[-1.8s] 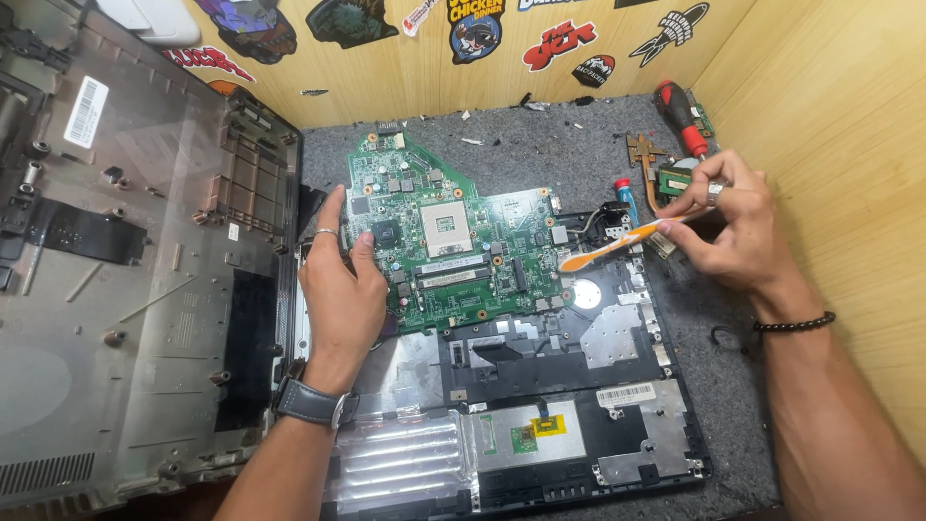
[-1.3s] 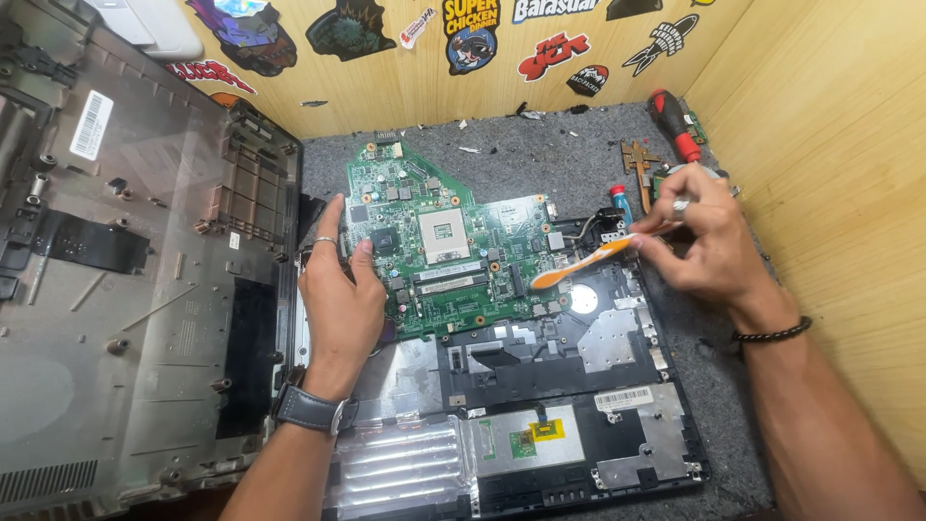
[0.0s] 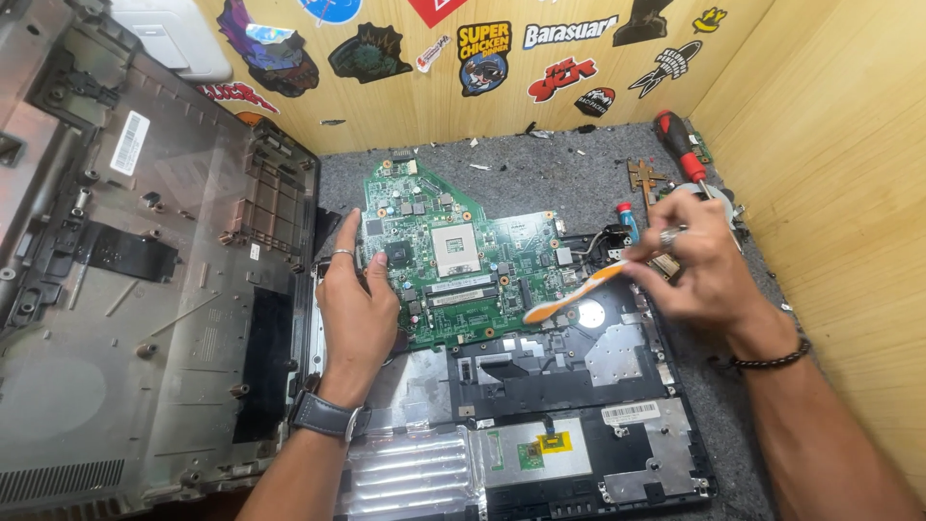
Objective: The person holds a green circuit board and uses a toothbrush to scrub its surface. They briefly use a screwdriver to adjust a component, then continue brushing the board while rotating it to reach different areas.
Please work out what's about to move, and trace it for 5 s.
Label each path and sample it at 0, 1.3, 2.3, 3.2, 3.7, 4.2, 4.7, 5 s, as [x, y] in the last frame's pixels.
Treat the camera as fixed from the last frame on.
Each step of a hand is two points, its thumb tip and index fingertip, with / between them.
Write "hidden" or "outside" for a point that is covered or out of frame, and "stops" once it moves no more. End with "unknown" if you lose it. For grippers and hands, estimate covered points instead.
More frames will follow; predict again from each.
orange and white toothbrush: [598, 279] [518, 301] [537, 280] [551, 279] [565, 276] [539, 293] [545, 283] [565, 285]
right hand: [619, 271]/[628, 265] [549, 283]/[563, 285] [571, 273]/[583, 272] [587, 268]/[596, 266] [592, 266]/[605, 267] [576, 282]/[588, 282] [574, 277]/[588, 280] [597, 274]/[614, 277]

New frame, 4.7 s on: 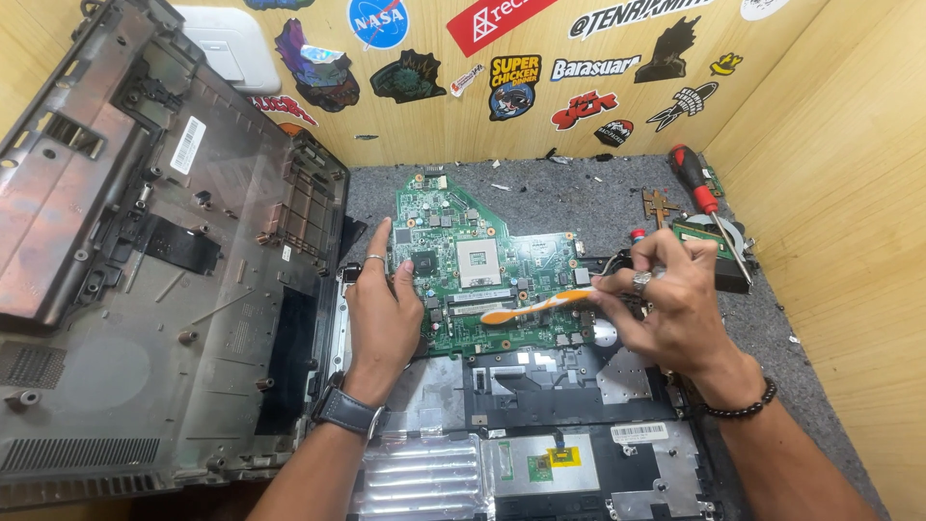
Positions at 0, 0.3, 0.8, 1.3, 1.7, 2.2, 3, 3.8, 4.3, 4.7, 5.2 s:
orange and white toothbrush: [560, 300] [579, 303] [588, 293] [606, 277] [601, 269] [588, 265] [638, 251] [612, 301] [629, 285] [619, 282] [610, 291]
left hand: [403, 268]/[386, 227] [402, 268]/[387, 228] [404, 268]/[386, 227] [404, 266]/[385, 223] [404, 269]/[388, 228] [405, 264]/[384, 218] [435, 269]/[384, 218] [440, 270]/[384, 203] stops
right hand: [589, 296]/[603, 299] [611, 295]/[627, 298] [618, 284]/[629, 285] [631, 273]/[641, 273] [629, 270]/[640, 273] [624, 267]/[625, 252] [659, 257]/[668, 245] [639, 288]/[652, 286] [655, 276]/[664, 265] [646, 275]/[657, 270] [633, 281]/[645, 278]

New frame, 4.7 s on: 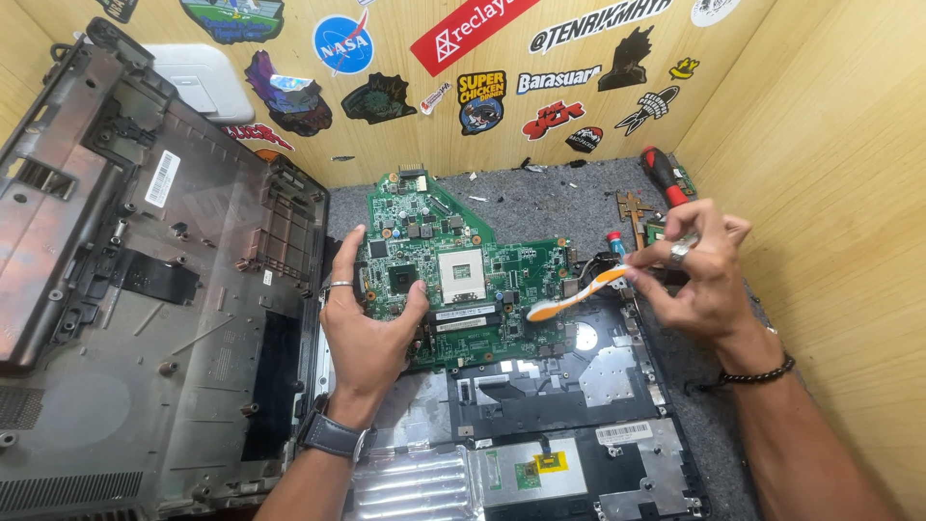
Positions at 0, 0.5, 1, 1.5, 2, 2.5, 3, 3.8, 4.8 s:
green circuit board: [466, 287] [468, 286] [469, 285] [472, 290] [474, 289] [475, 290] [472, 285] [417, 222] [426, 222]
orange and white toothbrush: [599, 282] [590, 291] [594, 254] [533, 270] [562, 248] [524, 262] [521, 308] [485, 312] [486, 321]
left hand: [416, 283]/[359, 223] [417, 284]/[358, 224] [418, 285]/[358, 225] [424, 289]/[360, 222] [427, 296]/[360, 234] [430, 298]/[366, 240] [366, 278]/[375, 255] [378, 283]/[322, 274] [387, 290]/[326, 273]
right hand: [624, 273]/[634, 269] [612, 280]/[623, 276] [621, 254]/[629, 252] [573, 279]/[568, 270] [625, 255]/[589, 240] [606, 266]/[567, 256] [585, 298]/[546, 297] [546, 339]/[519, 315] [544, 345]/[518, 320]

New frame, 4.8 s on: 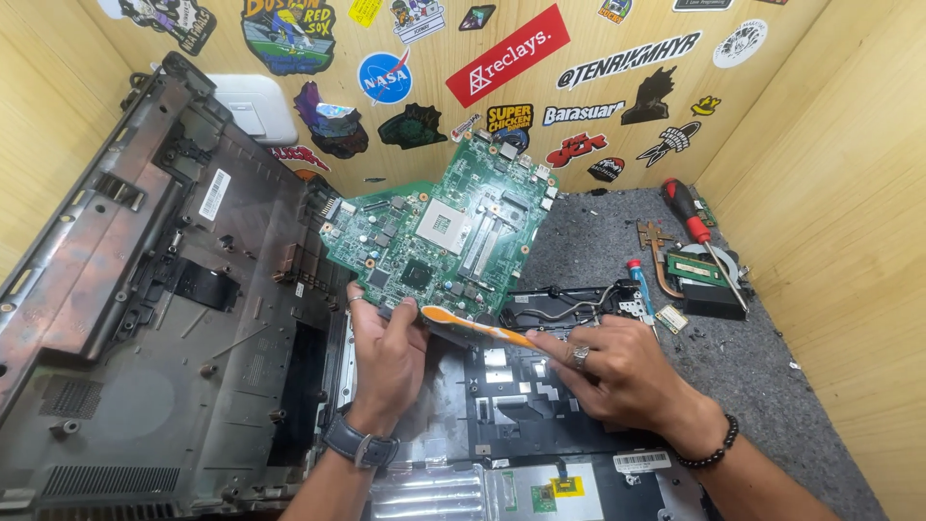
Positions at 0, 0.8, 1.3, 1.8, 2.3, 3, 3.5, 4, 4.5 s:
green circuit board: [447, 237] [441, 234] [437, 238] [453, 248] [415, 234] [427, 241] [441, 252] [450, 240] [464, 252]
orange and white toothbrush: [502, 334] [528, 318] [526, 316] [522, 314] [532, 317] [528, 323] [515, 344] [517, 339] [514, 333]
left hand: [407, 300]/[349, 283] [401, 310]/[368, 286] [394, 298]/[361, 270] [396, 311]/[367, 292] [379, 307]/[348, 290] [388, 304]/[356, 289] [391, 299]/[357, 279] [412, 302]/[357, 271] [402, 291]/[400, 277]
right hand: [558, 361]/[533, 335] [573, 337]/[556, 324] [574, 338]/[555, 320] [571, 339]/[551, 321] [578, 342]/[557, 324] [575, 346]/[553, 329] [563, 379]/[540, 348] [565, 362]/[541, 335] [563, 359]/[539, 335]

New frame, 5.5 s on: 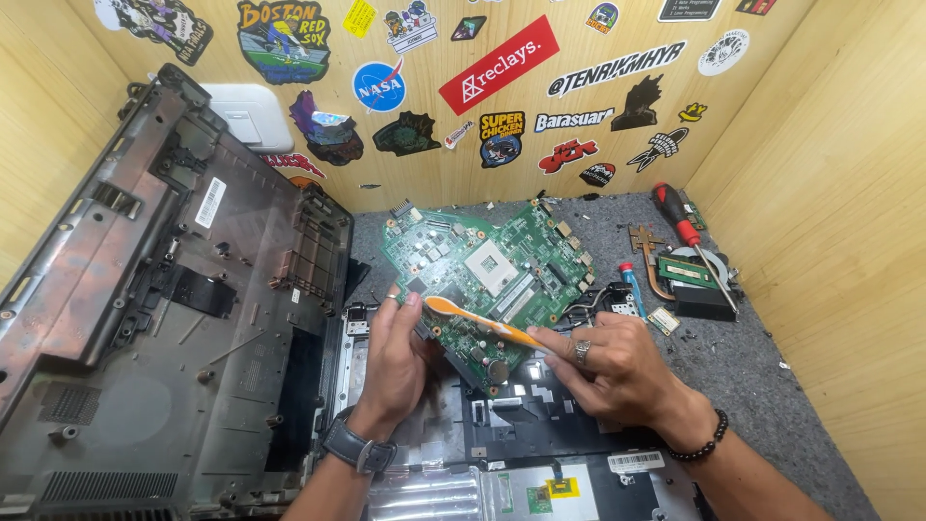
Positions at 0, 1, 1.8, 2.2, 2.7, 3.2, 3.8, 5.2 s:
green circuit board: [491, 279] [495, 281] [482, 268] [474, 266] [491, 283] [465, 265] [470, 267] [480, 280]
orange and white toothbrush: [505, 331] [502, 334] [505, 358] [523, 345] [532, 316] [529, 324] [499, 339] [518, 303]
left hand: [413, 298]/[406, 277] [448, 320]/[451, 280] [458, 338]/[410, 269] [419, 322]/[403, 266] [432, 319]/[412, 270] [415, 314]/[383, 265] [419, 315]/[391, 264] [422, 317]/[388, 272]
right hand: [550, 356]/[530, 334] [541, 367]/[525, 340] [548, 390]/[608, 405] [561, 373]/[551, 354] [568, 348]/[562, 329] [564, 358]/[572, 351] [547, 377]/[512, 342] [559, 354]/[528, 323]

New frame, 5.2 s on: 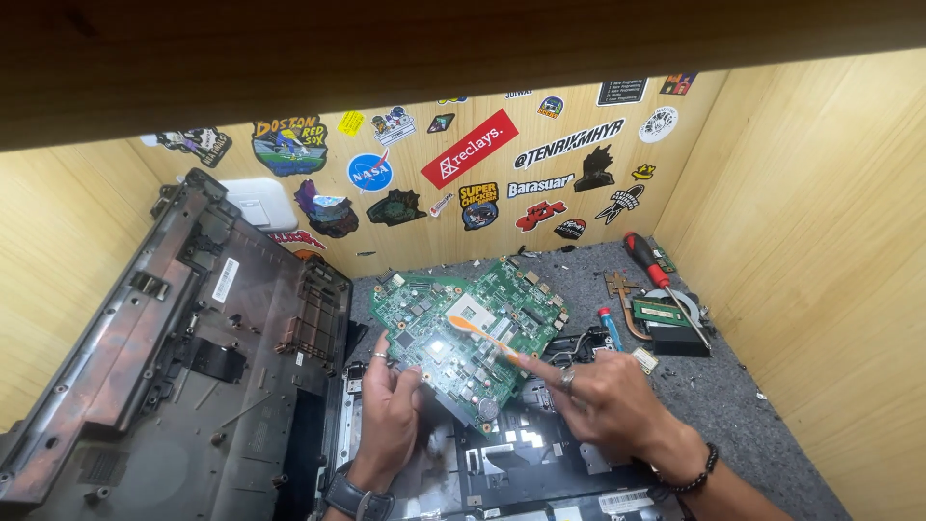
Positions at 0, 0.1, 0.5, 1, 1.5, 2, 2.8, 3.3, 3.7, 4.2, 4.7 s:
green circuit board: [470, 330] [474, 332] [472, 329] [469, 327] [479, 336] [501, 339] [508, 340] stops
orange and white toothbrush: [505, 349] [512, 346] [495, 379] [526, 359] [508, 375] [495, 354] [507, 353] [522, 340] [528, 323] [542, 304] [554, 305]
left hand: [417, 368]/[385, 328] [420, 367]/[388, 327] [419, 364]/[390, 326] [417, 365]/[390, 326] [430, 365]/[415, 318] [448, 375]/[419, 327] [472, 399]/[447, 336] [468, 401]/[440, 343] [473, 400]/[449, 342] [473, 400]/[451, 342] [471, 400]/[443, 342]
right hand: [547, 395]/[515, 366] [552, 389]/[524, 362] [540, 403]/[504, 378] [565, 385]/[527, 367] [552, 394]/[524, 377] [532, 386]/[507, 361] [541, 380]/[521, 356] [554, 364]/[530, 341] [568, 345]/[540, 317] [600, 319]/[552, 296] [611, 315]/[563, 298]

